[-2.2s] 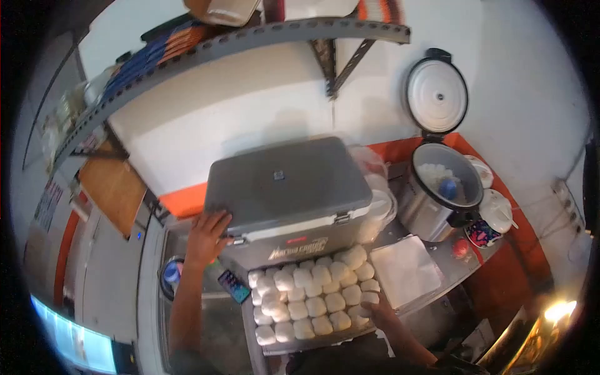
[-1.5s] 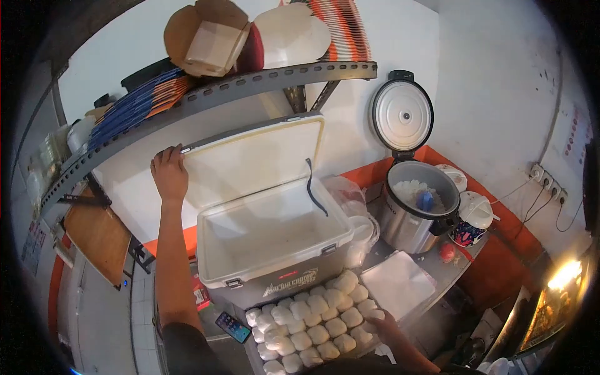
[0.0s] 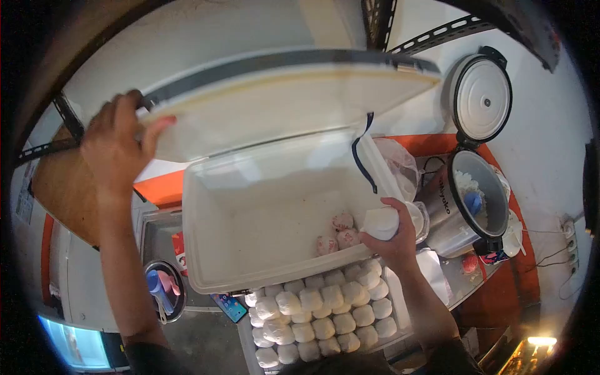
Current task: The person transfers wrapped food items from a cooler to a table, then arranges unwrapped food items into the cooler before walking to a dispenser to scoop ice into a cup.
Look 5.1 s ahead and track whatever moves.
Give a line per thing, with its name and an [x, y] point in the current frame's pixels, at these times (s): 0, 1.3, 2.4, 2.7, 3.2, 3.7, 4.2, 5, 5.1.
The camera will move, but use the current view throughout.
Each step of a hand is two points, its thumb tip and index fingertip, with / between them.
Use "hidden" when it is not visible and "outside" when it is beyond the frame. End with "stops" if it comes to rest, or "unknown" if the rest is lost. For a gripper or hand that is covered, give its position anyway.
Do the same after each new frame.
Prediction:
gray and white cooler lid: [281, 103] [251, 119] [252, 124] stops
pink printed wrapped food ball: [343, 221] hidden [332, 216] [263, 216] [191, 335] [211, 357] [229, 340] [237, 370] [234, 373]
pink printed wrapped food ball: [326, 246] [326, 246] [326, 246] [326, 246] [326, 246] [313, 239] [310, 244] [221, 374] outside
pink printed wrapped food ball: [349, 238] [349, 238] [349, 238] [349, 238] [346, 236] [321, 230] hidden hidden hidden
white wrapped rice ball: [381, 223] [290, 207] [249, 265] stops
left hand: [171, 118]/[136, 98] [181, 74]/[166, 51] [186, 289]/[171, 278] [243, 232]/[220, 214] [159, 314]/[167, 289] [187, 339]/[189, 318] [190, 337]/[198, 321] outside outside
right hand: [364, 235]/[383, 201] [278, 216]/[286, 200] [329, 225]/[329, 214] [247, 220]/[245, 210] [347, 244]/[339, 240] [317, 240]/[320, 236] [308, 243]/[313, 236] outside/[218, 371] outside/[226, 371]

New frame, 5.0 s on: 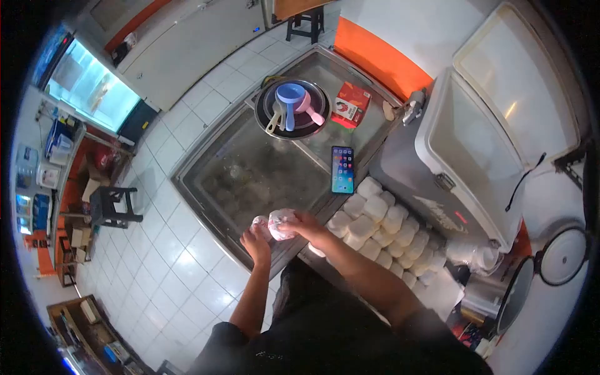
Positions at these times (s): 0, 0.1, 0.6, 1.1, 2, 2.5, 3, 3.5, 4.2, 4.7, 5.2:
white wrapped rice ball: hidden hidden hidden [380, 204] [461, 204] [423, 171] [412, 178] stops
white wrapped rice ball: hidden hidden hidden [401, 217] [483, 235] [445, 204] [426, 190] stops
white wrapped rice ball: hidden hidden hidden [366, 225] [330, 194] [333, 183] [334, 182] [492, 153] [438, 202] stops
white wrapped rice ball: hidden hidden hidden hidden hidden hidden hidden hidden hidden [421, 240] [499, 161]
left hand: [255, 226]/[249, 228] [254, 229]/[249, 230] [275, 225]/[270, 216] [373, 239]/[369, 213] [336, 204]/[332, 183] [339, 185]/[327, 170] [338, 181]/[323, 166] [473, 162]/[492, 149] [439, 200]/[442, 208] [493, 167]/[499, 167] [396, 90]/[393, 92]
right hand: [282, 225]/[278, 218] [272, 230]/[272, 223] [295, 216]/[305, 207] [372, 205]/[399, 205] [479, 241]/[463, 198] [419, 174]/[430, 171] [427, 179]/[426, 186] [487, 243]/[489, 243] [401, 231]/[415, 233] [410, 247]/[420, 240] [490, 175]/[496, 164]

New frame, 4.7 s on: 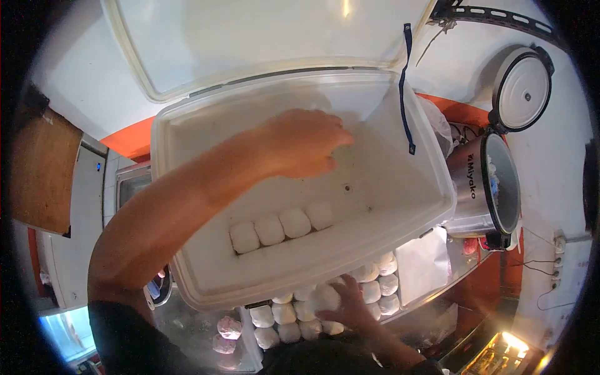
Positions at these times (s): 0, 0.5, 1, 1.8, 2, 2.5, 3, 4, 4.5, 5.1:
white wrapped rice ball: [324, 299] [326, 163] [342, 203] stops
white wrapped rice ball: hidden hidden hidden [351, 280] [362, 271] [370, 273] [226, 198] [235, 211] stops
left hand: [327, 161]/[342, 141] [119, 319]/[123, 303] [147, 321]/[148, 305] [249, 322]/[251, 317] [250, 320]/[253, 315] [234, 320]/[236, 315] [222, 316]/[223, 309] [248, 316]/[243, 309] [299, 343]/[270, 330] [301, 342]/[274, 334]
right hand: [318, 316]/[330, 287] [325, 194]/[332, 143] [337, 204]/[347, 187] [434, 265]/[432, 263] [358, 282]/[369, 252] [369, 280]/[377, 254] [218, 229]/[235, 177] [203, 248]/[203, 214] [348, 332]/[353, 321] [303, 341]/[322, 319]

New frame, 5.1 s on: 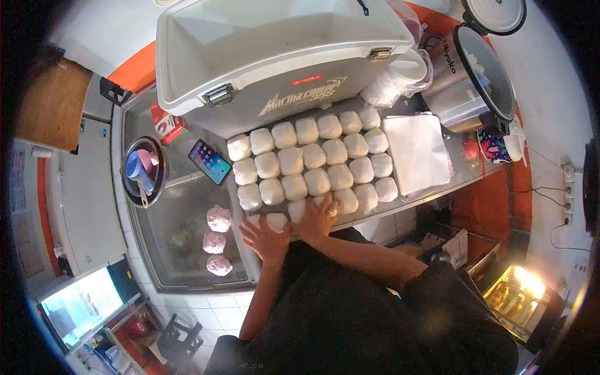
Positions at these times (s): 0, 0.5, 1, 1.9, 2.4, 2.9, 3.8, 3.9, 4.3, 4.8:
white wrapped rice ball: [299, 210] [338, 172] outside [265, 72] stops
white wrapped rice ball: [276, 222] [277, 220] [269, 227] [153, 198] [131, 28] [329, 32] [313, 61] stops
white wrapped rice ball: [366, 196] [366, 196] [366, 196] [366, 196] [366, 196] [366, 196] [366, 196] [368, 196] [373, 194] outside
white wrapped rice ball: [386, 189] [386, 189] [386, 189] [386, 189] [386, 189] [386, 189] [389, 185] [387, 183] [390, 181] outside
left hand: [289, 225]/[261, 217] [292, 224]/[262, 213] [275, 230]/[258, 221] [163, 174]/[183, 173] [125, 15]/[165, 17] [340, 33]/[310, 32] [314, 55]/[315, 54] [313, 54]/[315, 52] outside [216, 25]/[221, 19]
right hand: [292, 225]/[311, 197] [359, 192]/[327, 160] outside [257, 79]/[275, 58] outside [447, 145]/[444, 142] [382, 193]/[391, 179] [371, 197]/[382, 177] [369, 201]/[383, 176] [341, 14]/outside

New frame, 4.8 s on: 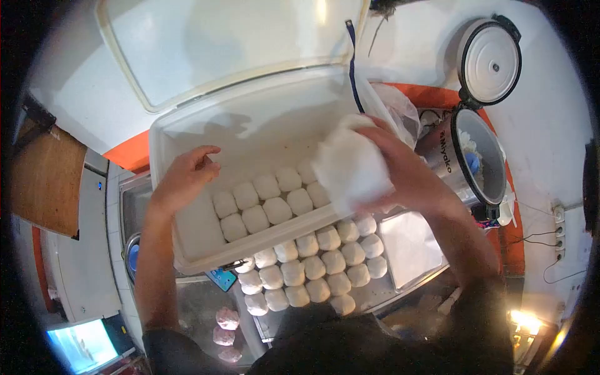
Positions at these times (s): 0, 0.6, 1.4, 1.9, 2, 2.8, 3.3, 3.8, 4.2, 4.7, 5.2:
white wrapped rice ball: [352, 169] [294, 149] stops
white wrapped rice ball: [364, 141] [318, 139] stops
white wrapped rice ball: [358, 275] [358, 275] [358, 274] [380, 279] [396, 279] [258, 157] [259, 162] stops
white wrapped rice ball: [318, 290] [318, 290] [318, 290] [318, 290] [318, 290] [318, 290] [318, 290] [317, 289] [338, 286] [214, 179] [214, 180]
left hand: [215, 169]/[219, 154] [209, 164]/[208, 150] [215, 159]/[217, 148] [212, 160]/[213, 146] [213, 161]/[214, 148] [197, 148]/[192, 134] [201, 149]/[198, 134] [204, 146]/[201, 131] [207, 148]/[203, 131] [148, 136]/[136, 121] [157, 133]/[147, 118]
right hand: [356, 215]/[348, 132] [291, 161]/[306, 135] [361, 281]/[374, 265] [380, 282]/[384, 269] [408, 280]/[398, 266] [239, 167]/[268, 145] [249, 150]/[256, 147] [309, 304]/[323, 280] [331, 301]/[345, 274] [203, 202]/[218, 174] [216, 195]/[230, 182]

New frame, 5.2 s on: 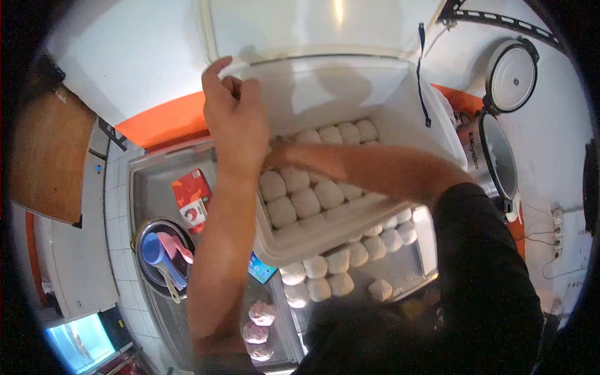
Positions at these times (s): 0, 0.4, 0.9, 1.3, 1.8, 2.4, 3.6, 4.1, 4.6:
white wrapped rice ball: [276, 156] [263, 158] [263, 158] [263, 158] [263, 158] [263, 158] [263, 158] [263, 158] hidden
white wrapped rice ball: [319, 290] [319, 290] [317, 287] [333, 285] [437, 253] [284, 211] stops
white wrapped rice ball: [337, 261] [337, 261] [337, 261] [337, 261] [337, 261] hidden [339, 268] [360, 274] [363, 128]
left hand: [250, 80]/[234, 61] [251, 78]/[244, 61] [266, 82]/[250, 62] [265, 84]/[252, 68] [257, 84]/[244, 71] [244, 82]/[215, 69] [257, 78]/[229, 69] [260, 80]/[234, 69] [252, 82]/[230, 69]
right hand: [272, 174]/[284, 161] [384, 274]/[385, 269] [311, 301]/[330, 276] [329, 297]/[343, 277] [464, 275]/[422, 218] [281, 210]/[296, 202] [335, 282]/[350, 257] [366, 283]/[357, 262] [369, 137]/[349, 114]

